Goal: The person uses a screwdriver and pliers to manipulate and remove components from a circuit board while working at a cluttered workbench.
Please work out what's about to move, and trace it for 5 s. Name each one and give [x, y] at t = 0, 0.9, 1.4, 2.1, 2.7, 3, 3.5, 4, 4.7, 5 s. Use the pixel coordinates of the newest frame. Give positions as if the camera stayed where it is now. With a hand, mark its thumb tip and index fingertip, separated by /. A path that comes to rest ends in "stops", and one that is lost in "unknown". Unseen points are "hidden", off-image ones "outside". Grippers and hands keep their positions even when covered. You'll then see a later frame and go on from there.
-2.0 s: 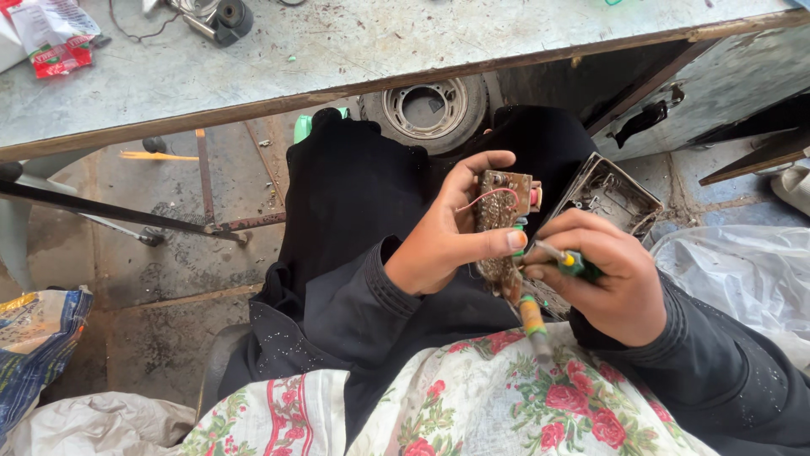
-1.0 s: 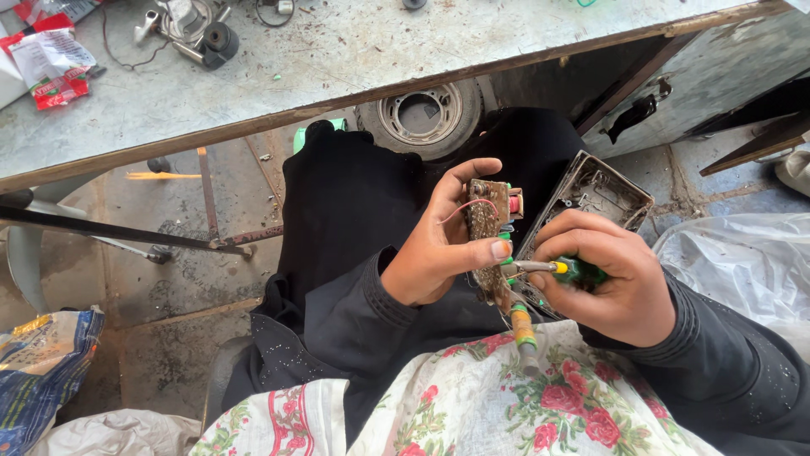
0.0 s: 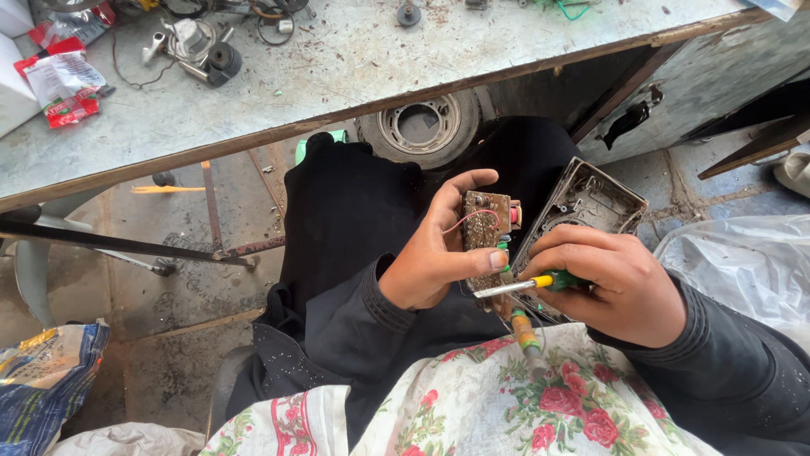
brown circuit board: [487, 243] [421, 191] [407, 185] [456, 210] [469, 228] [464, 224] [452, 219] stops
green and yellow screwdriver: [542, 281] [584, 147] [530, 6] [517, 230] [518, 289] [523, 287] [526, 278] [537, 256] [529, 252] [525, 255]
gray ferrite rod: [519, 318] [450, 267] [459, 244] [492, 304] [490, 323] [493, 321] [489, 311] [484, 305] [488, 300] [494, 303]
orange and green coil sleeve: [524, 331] [449, 275] [465, 255] [495, 311] [493, 332] [498, 329] [493, 320] [486, 317] [491, 313] [496, 313]
left hand: [500, 260]/[493, 176] [423, 202]/[421, 126] [413, 191]/[382, 114] [474, 239]/[456, 145] [481, 256]/[483, 164] [478, 257]/[475, 164] [473, 254]/[461, 161] [475, 269]/[459, 177] [468, 257]/[447, 165] [470, 258]/[451, 163]
right hand: [539, 294]/[532, 269] [558, 171]/[563, 172] [501, 45]/[499, 46] [498, 257]/[489, 246] [513, 292]/[493, 267] [510, 287]/[498, 264] [521, 278]/[500, 259] [501, 271]/[502, 256] [509, 285]/[505, 253] [512, 272]/[508, 252]

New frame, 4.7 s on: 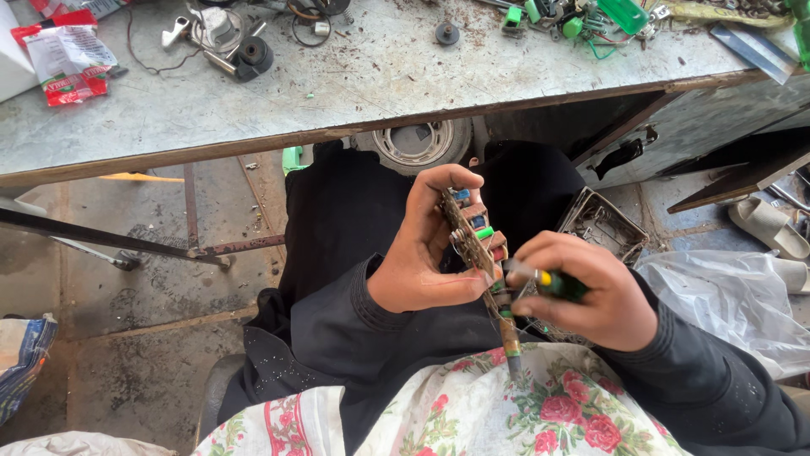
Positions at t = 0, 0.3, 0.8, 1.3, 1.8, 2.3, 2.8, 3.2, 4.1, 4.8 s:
brown circuit board: [473, 241] [475, 241] [476, 236] [475, 237] [487, 253] [465, 253] [483, 257] [487, 258] [474, 234] [448, 228]
green and yellow screwdriver: [543, 277] [538, 279] [552, 270] [540, 278] [543, 299] [527, 325] [503, 330] [535, 313] [545, 274] [547, 303]
gray ferrite rod: [506, 323] [512, 326] [512, 321] [509, 322] [509, 347] [482, 345] [496, 342] [500, 352] [499, 322] [483, 320]
orange and green coil sleeve: [509, 336] [514, 336] [514, 329] [512, 332] [510, 361] [477, 364] [497, 354] [498, 367] [502, 327] [485, 328]
left hand: [487, 278]/[475, 186] [490, 279]/[479, 184] [493, 274]/[478, 177] [489, 271]/[476, 176] [499, 294]/[496, 203] [475, 283]/[473, 192] [521, 288]/[496, 202] [508, 284]/[507, 196] [512, 259]/[468, 182] [484, 256]/[445, 170]
right hand: [520, 308]/[519, 276] [523, 294]/[522, 275] [521, 290]/[527, 285] [521, 286]/[525, 268] [518, 311]/[523, 294] [516, 337]/[503, 317] [515, 343]/[510, 320] [526, 337]/[530, 339] [517, 301]/[517, 285] [548, 323]/[530, 292]

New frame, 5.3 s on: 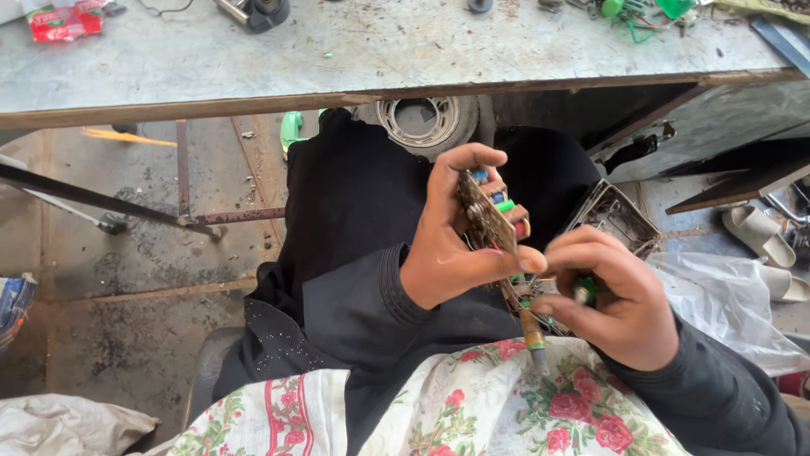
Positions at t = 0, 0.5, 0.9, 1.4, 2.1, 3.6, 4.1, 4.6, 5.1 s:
brown circuit board: [490, 223] [505, 231] [510, 228] [475, 213] [447, 193] [482, 233] [463, 242] [474, 223] [478, 228]
green and yellow screwdriver: [583, 291] [561, 303] [619, 286] [666, 256] [730, 135] [578, 320] [569, 309] [558, 283] [551, 280]
gray ferrite rod: [528, 319] [534, 331] [549, 321] [518, 305] [491, 281] [477, 327] [476, 342] [445, 251] [450, 253]
orange and green coil sleeve: [532, 328] [536, 336] [554, 330] [522, 316] [494, 291] [463, 343] [464, 359] [431, 256] [439, 256]
left hand: [533, 272]/[496, 167] [545, 269]/[513, 169] [545, 255]/[512, 168] [512, 237]/[484, 161] [476, 200]/[442, 132] [496, 221]/[506, 144] [511, 237]/[487, 141] [455, 158]/[484, 174] [457, 165]/[491, 187]
right hand: [542, 305]/[545, 270] [544, 299]/[530, 273] [565, 285]/[568, 277] [741, 224]/[722, 222] [684, 101]/[693, 96] [599, 352]/[568, 301] [580, 340]/[544, 294] [563, 319]/[542, 265] [560, 306]/[532, 274]

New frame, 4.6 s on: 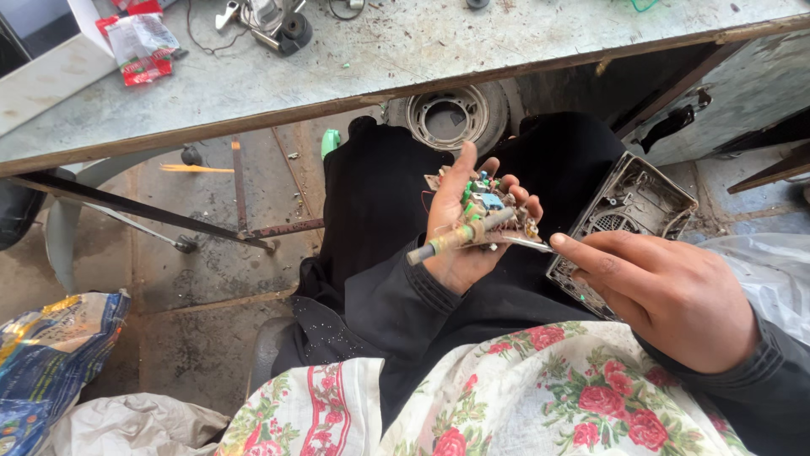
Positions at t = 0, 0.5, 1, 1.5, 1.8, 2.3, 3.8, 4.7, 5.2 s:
brown circuit board: [489, 206] [495, 211] [492, 214] [484, 205] [446, 197] [426, 223] [361, 182] [374, 239] [407, 274]
green and yellow screwdriver: [572, 253] [563, 250] [568, 243] [561, 249] [590, 246] [520, 294] [545, 159] [524, 262] [527, 258]
gray ferrite rod: [463, 234] [470, 237] [470, 237] [473, 242] [493, 266] [490, 252] [427, 228] [458, 241] [484, 240]
orange and green coil sleeve: [451, 241] [460, 241] [459, 240] [462, 246] [490, 281] [500, 276] hidden hidden hidden
left hand: [465, 147]/[495, 160] [469, 154]/[504, 171] [470, 153]/[507, 174] [487, 156]/[502, 178] [470, 167]/[449, 138] [469, 182]/[402, 168] [378, 138]/[325, 116] [404, 202]/[316, 186] [482, 287]/[386, 300]
right hand: [581, 288]/[554, 237] [576, 275]/[542, 244] [583, 260]/[549, 236] [564, 268]/[537, 233] [580, 259]/[572, 240] [498, 302]/[498, 313] [539, 184]/[540, 163] [491, 272]/[482, 289] [497, 263]/[519, 246]

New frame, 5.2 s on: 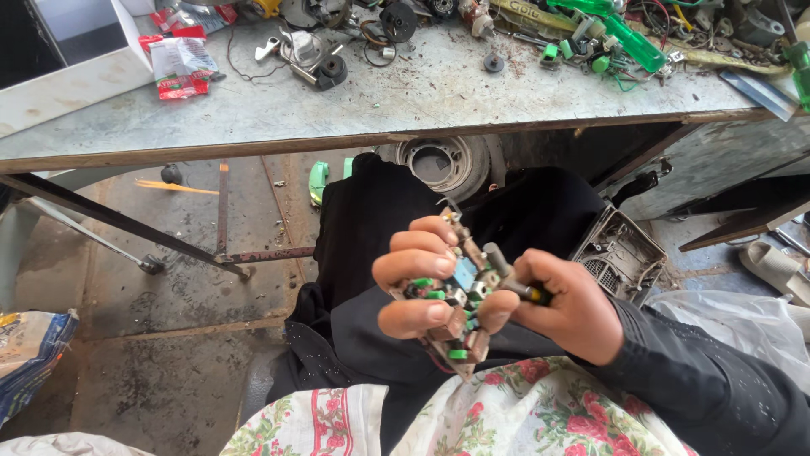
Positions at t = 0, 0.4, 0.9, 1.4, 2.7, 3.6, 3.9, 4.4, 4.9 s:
brown circuit board: [453, 294] [416, 276] [395, 278] [429, 253] [440, 210] [446, 212] [480, 230] [479, 236] [434, 209]
green and yellow screwdriver: [533, 294] [530, 315] [530, 325] [519, 317] [510, 330] [588, 255] [572, 312] [557, 316] [666, 238]
dusty plastic radio casing: [614, 266] [614, 266] [614, 266] [614, 266] [614, 266] [614, 266] [614, 266] [614, 266] [620, 301]
gray ferrite rod: [505, 272] [483, 282] [477, 294] [496, 280] [467, 290] hidden hidden hidden hidden
left hand: [518, 310]/[436, 316] [449, 247]/[379, 248] [421, 241]/[337, 254] [447, 245]/[364, 212] [464, 169]/[446, 157] [437, 164]/[456, 137] [483, 192]/[478, 171] [489, 198]/[478, 178] [418, 163]/[430, 162]
right hand: [506, 297]/[526, 283] [492, 323]/[475, 317] [502, 330]/[486, 347] [487, 318]/[487, 305] [491, 316]/[496, 291] [577, 273]/[574, 243] [544, 312]/[538, 283] [546, 301]/[528, 269] [654, 242]/[659, 238]

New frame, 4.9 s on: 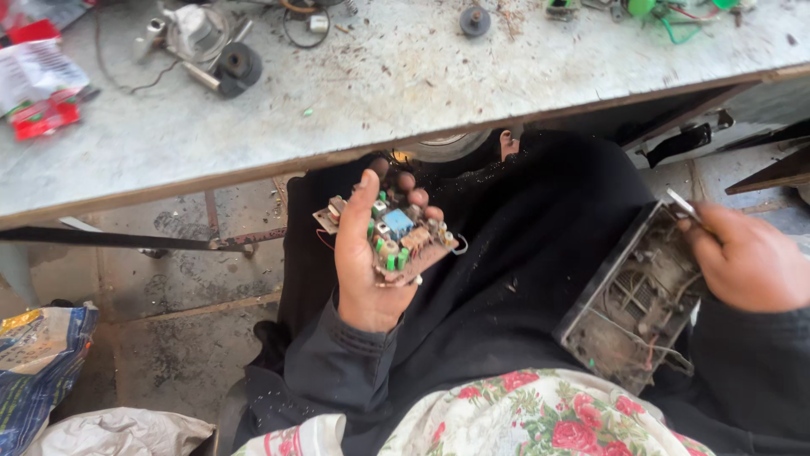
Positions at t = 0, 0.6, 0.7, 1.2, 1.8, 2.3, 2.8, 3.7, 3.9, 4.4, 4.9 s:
brown circuit board: [390, 233] [402, 235] [405, 242] [506, 272] [432, 263] [420, 253] [426, 251] [476, 296] [481, 298] [486, 306] [501, 315]
green and yellow screwdriver: [702, 220] [665, 231] [714, 242] [748, 337] [640, 344] [625, 309] [617, 300] [564, 353] [560, 360] [562, 353] [573, 347]
dusty plastic radio casing: [639, 298] [633, 306] [656, 311] stops
left hand: [362, 177]/[381, 169] [383, 185]/[411, 173] [394, 187]/[423, 177] [470, 196]/[559, 160] [404, 214]/[444, 196] [394, 195]/[441, 175] [418, 190]/[456, 186] [439, 273]/[530, 201] [443, 275]/[539, 205] [441, 298]/[552, 210] [464, 303]/[567, 225]
right hand: [686, 226]/[694, 218] [668, 237]/[653, 204] [706, 243]/[708, 210] [733, 364]/[731, 306] [642, 378]/[649, 323] [634, 348]/[633, 293] [625, 335]/[625, 281] [597, 381]/[552, 320] [589, 385]/[545, 330] [590, 382]/[546, 324] [596, 381]/[559, 316]

